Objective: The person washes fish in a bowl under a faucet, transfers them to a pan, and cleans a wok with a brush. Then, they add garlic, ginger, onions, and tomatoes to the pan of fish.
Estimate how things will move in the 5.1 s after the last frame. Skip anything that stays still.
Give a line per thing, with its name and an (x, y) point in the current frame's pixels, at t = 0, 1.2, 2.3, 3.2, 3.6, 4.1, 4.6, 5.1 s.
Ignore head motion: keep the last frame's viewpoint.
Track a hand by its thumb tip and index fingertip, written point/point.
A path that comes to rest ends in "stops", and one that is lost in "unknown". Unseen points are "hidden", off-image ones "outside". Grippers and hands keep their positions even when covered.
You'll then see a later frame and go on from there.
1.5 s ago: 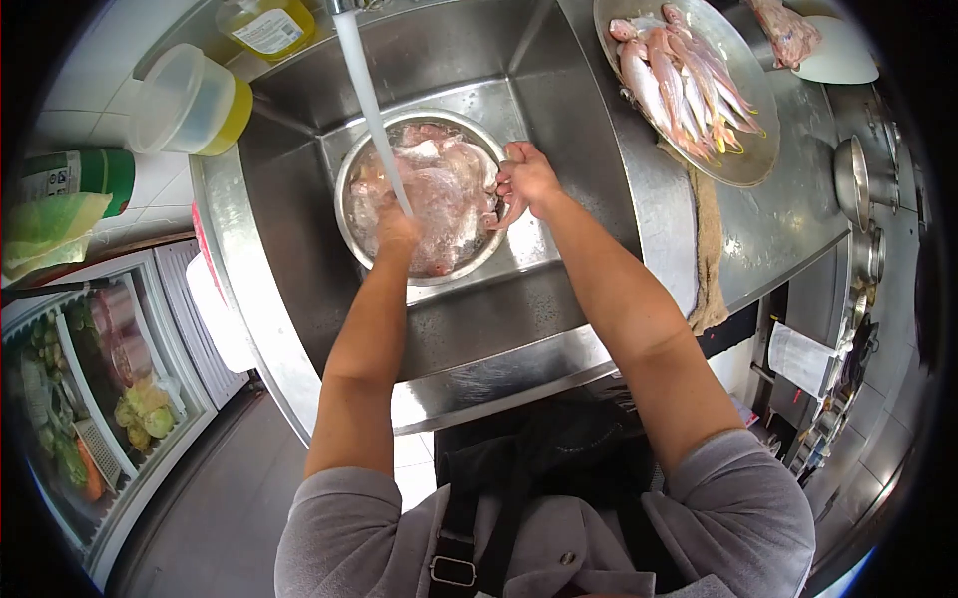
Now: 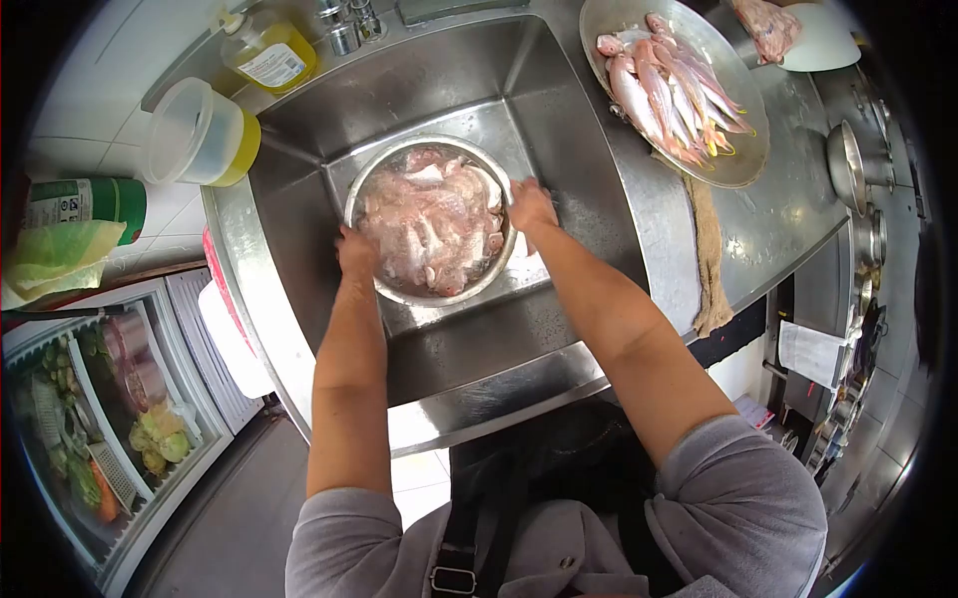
steel colander: (431, 220) (391, 245) (309, 316) (314, 315) (311, 314) (358, 265) (435, 244) (438, 249)
steel bowl: hidden hidden (436, 231) (473, 204) (454, 246) (494, 266) hidden hidden
pink fish: (528, 224) (554, 222) (502, 230) (460, 171) (489, 190) (553, 218) (600, 243) (572, 243)
left hand: (369, 227)/(342, 214) (277, 338)/(259, 321) (231, 411)/(222, 410) (231, 411)/(225, 412) (239, 413)/(229, 401) (268, 368)/(256, 338) (367, 256)/(364, 242) (484, 249)/(496, 238)
right hand: (508, 201)/(514, 181) (514, 210)/(510, 170) (486, 220)/(491, 208) (468, 173)/(463, 163) (471, 189)/(469, 170) (532, 210)/(535, 196) (577, 228)/(582, 212) (551, 234)/(550, 215)

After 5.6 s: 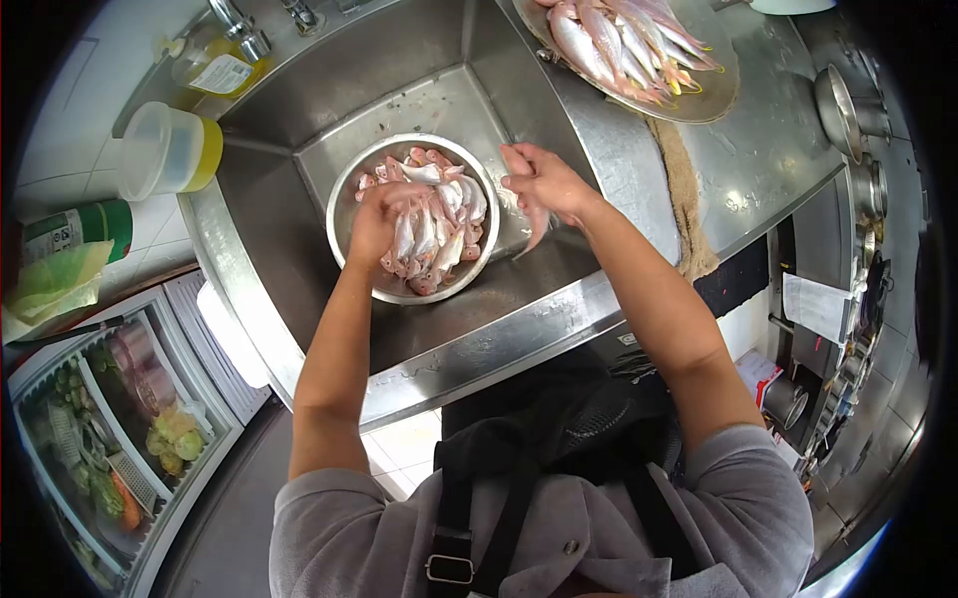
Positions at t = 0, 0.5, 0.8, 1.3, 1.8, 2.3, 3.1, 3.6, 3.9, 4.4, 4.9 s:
pink fish: (530, 194) (572, 73) hidden outside (669, 17) (651, 17) stops
silvery pink fish: (397, 194) (417, 111) outside outside outside outside stops
left hand: (401, 203)/(404, 184) (442, 108)/(429, 79) outside outside outside (385, 175)/(376, 160) (397, 234)/(380, 218) (363, 228)/(361, 220) (345, 221)/(344, 209) (356, 213)/(352, 210) (402, 192)/(386, 177)
right hand: (506, 182)/(504, 160) (569, 70)/(569, 11) unknown

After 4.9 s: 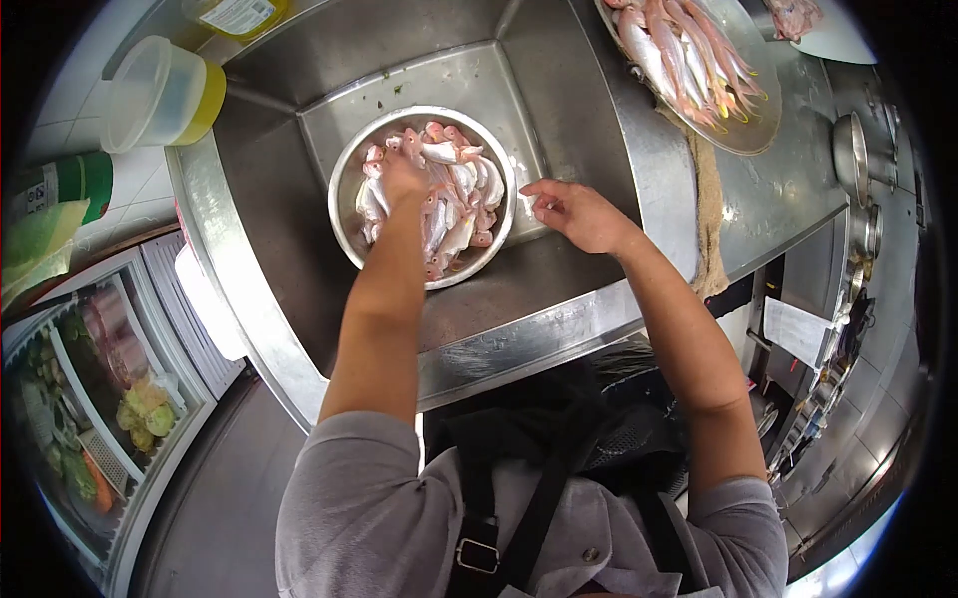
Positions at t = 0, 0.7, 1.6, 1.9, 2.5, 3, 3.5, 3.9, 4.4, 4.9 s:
pink fish: hidden hidden (450, 124) (636, 11) (770, 28) (689, 36) (696, 45) stops
silvery white fish: hidden hidden (427, 83) outside outside outside (647, 11) outside (651, 3) (637, 7)
left hand: (417, 166)/(400, 148) (436, 171)/(425, 153) (472, 106)/(444, 78) outside outside outside outside outside unknown
right hand: (539, 210)/(527, 191) (514, 212)/(502, 195) (505, 157)/(499, 99) (733, 17)/outside (840, 63)/(831, 36) (753, 67)/(751, 43) (730, 107)/(717, 75) (741, 72)/(741, 47) (704, 76)/(705, 33) (722, 41)/(721, 11)

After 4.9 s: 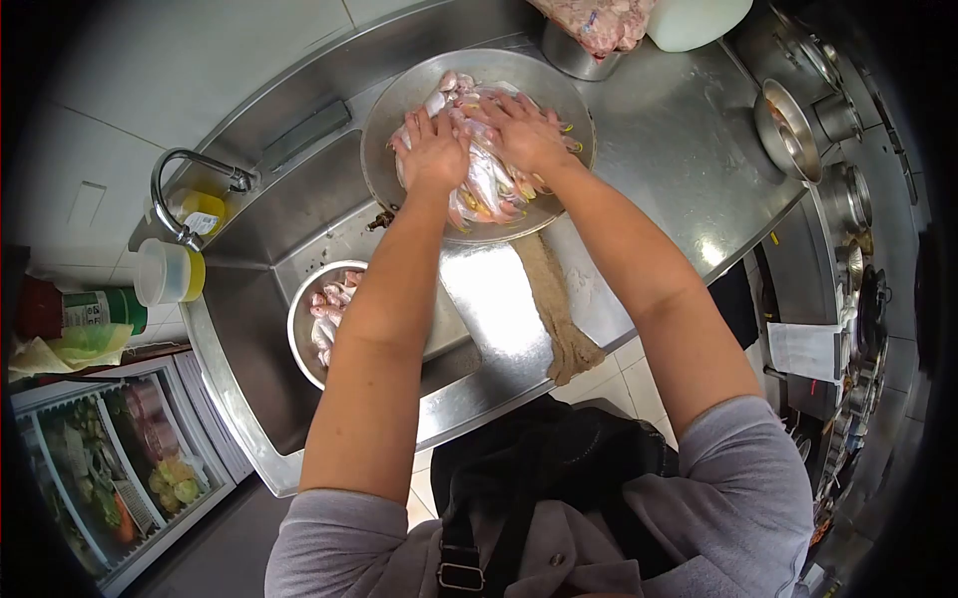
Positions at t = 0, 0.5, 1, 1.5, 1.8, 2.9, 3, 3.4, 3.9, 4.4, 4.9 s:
silvery white fish: (407, 147) (409, 155) (412, 163) (414, 172) stops
left hand: (462, 125)/(436, 106) (459, 106)/(428, 88) (492, 108)/(478, 85) (455, 88)/(451, 71) (482, 119)/(468, 88) (529, 97)/(519, 73) (542, 110)/(535, 89) (493, 89)/(491, 60) (368, 303)/(351, 299) (333, 316)/(333, 308) (376, 293)/(370, 291)
right hand: (492, 125)/(486, 93) (507, 115)/(498, 80) (585, 149)/(594, 105) (587, 148)/(593, 103) (586, 144)/(591, 100) (589, 141)/(591, 99) (587, 141)/(590, 104) (585, 136)/(583, 97) (597, 158)/(619, 125) (624, 224)/(644, 179) (642, 271)/(654, 231)

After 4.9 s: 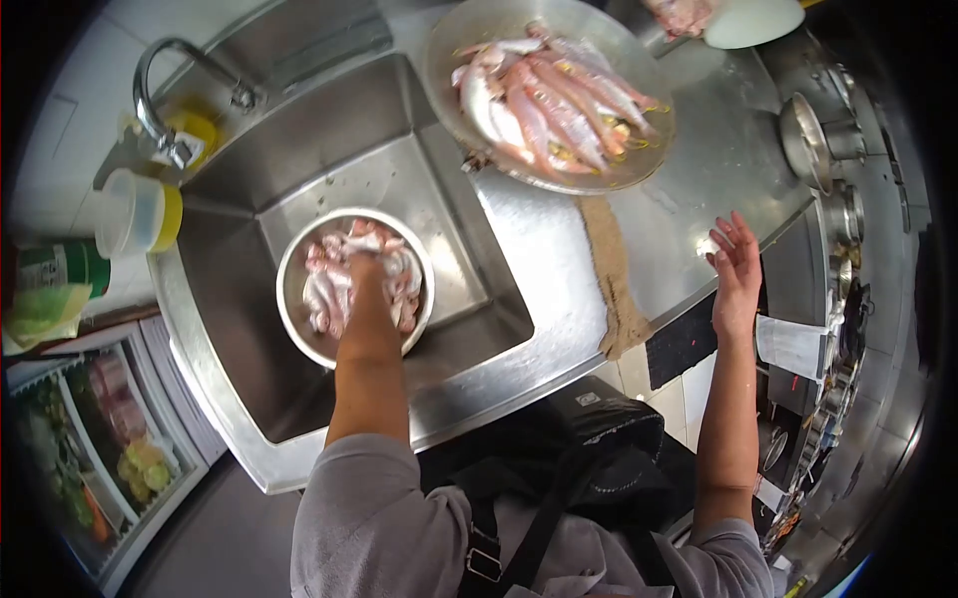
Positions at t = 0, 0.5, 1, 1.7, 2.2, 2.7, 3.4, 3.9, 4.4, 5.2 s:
small pink fish: (356, 262) (324, 200) (514, 54) (502, 58) (502, 58) hidden hidden hidden hidden hidden
left hand: (381, 250)/(373, 248) (332, 208)/(333, 183) (534, 35)/(515, 13) (291, 120)/(284, 75) (254, 194)/(262, 185) (213, 139)/(237, 131) (603, 128)/(565, 94) (791, 242)/(777, 214) (832, 244)/(830, 228) (799, 337)/(798, 326)
right hand: (722, 247)/(734, 211) (791, 282)/(806, 247) (818, 312)/(830, 285) (763, 305)/(759, 280) (200, 209)/(199, 194) (411, 276)/(428, 253) (633, 489)/(631, 489) (718, 458)/(724, 452) (760, 455)/(764, 454) (787, 446)/(789, 446)

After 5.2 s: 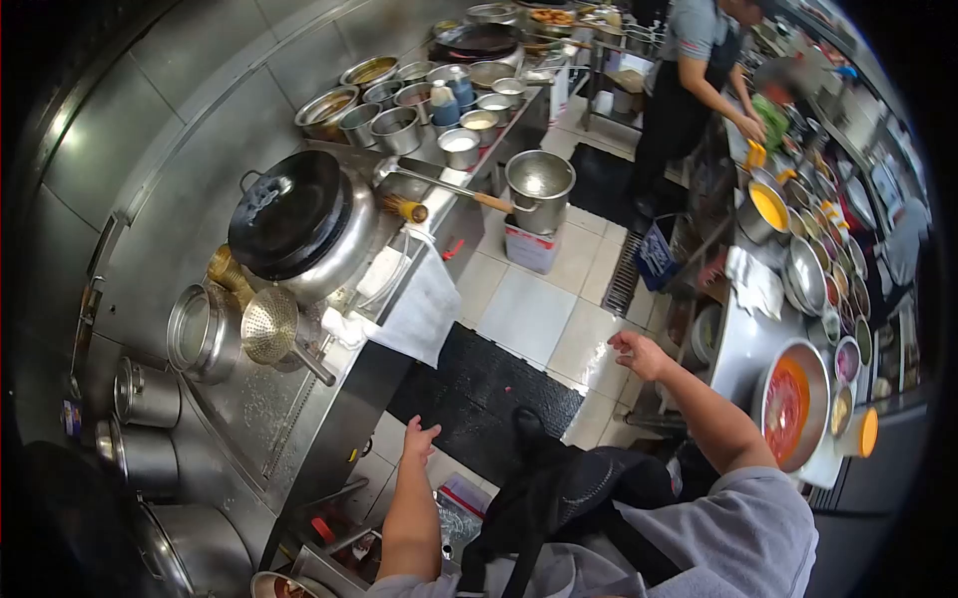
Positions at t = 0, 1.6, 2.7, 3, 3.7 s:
white towel: (418, 309) (443, 310) (420, 305) stops
left hand: (440, 420)/(418, 408) (435, 303)/(428, 291) (371, 354)/(359, 345) (341, 322)/(318, 327) (348, 330)/(322, 333)
right hand: (618, 360)/(612, 340) (428, 278)/(419, 279) (650, 378)/(648, 380) (632, 254)/(629, 236) (641, 327)/(643, 327)

